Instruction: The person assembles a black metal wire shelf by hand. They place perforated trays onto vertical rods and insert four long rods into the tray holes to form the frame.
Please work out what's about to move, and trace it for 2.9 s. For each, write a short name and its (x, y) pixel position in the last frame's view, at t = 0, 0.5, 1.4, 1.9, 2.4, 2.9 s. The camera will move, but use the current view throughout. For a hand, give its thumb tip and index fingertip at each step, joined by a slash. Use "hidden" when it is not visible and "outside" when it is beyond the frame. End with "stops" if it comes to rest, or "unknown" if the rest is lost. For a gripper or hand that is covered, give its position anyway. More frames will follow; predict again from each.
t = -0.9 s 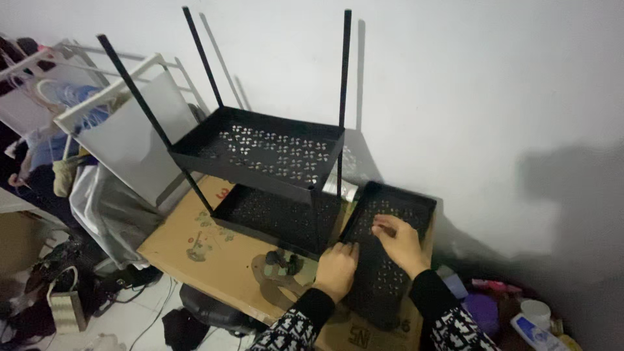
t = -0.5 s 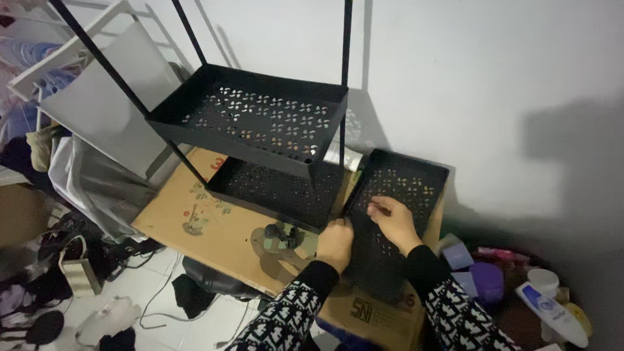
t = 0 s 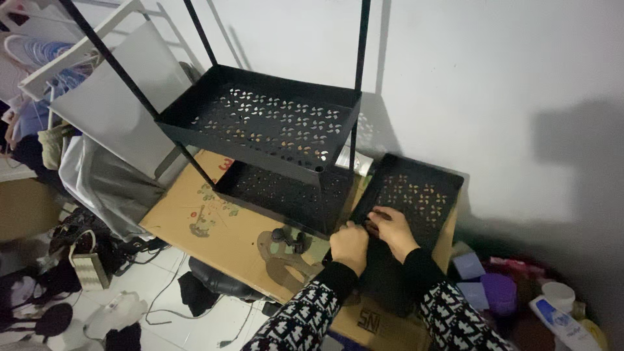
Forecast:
black metal rod: (357, 218) (367, 214) (440, 168) (437, 155) (445, 113) (405, 85)
left hand: (355, 244)/(355, 236) (362, 224)/(361, 217) (376, 192)/(378, 188) (372, 184)/(375, 181) (373, 170)/(356, 141) (325, 171)/(313, 137)
right hand: (371, 214)/(372, 209) (382, 205)/(384, 202) (456, 164)/(451, 155) (432, 161)/(427, 153) (438, 117)/(428, 114) (397, 95)/(389, 90)

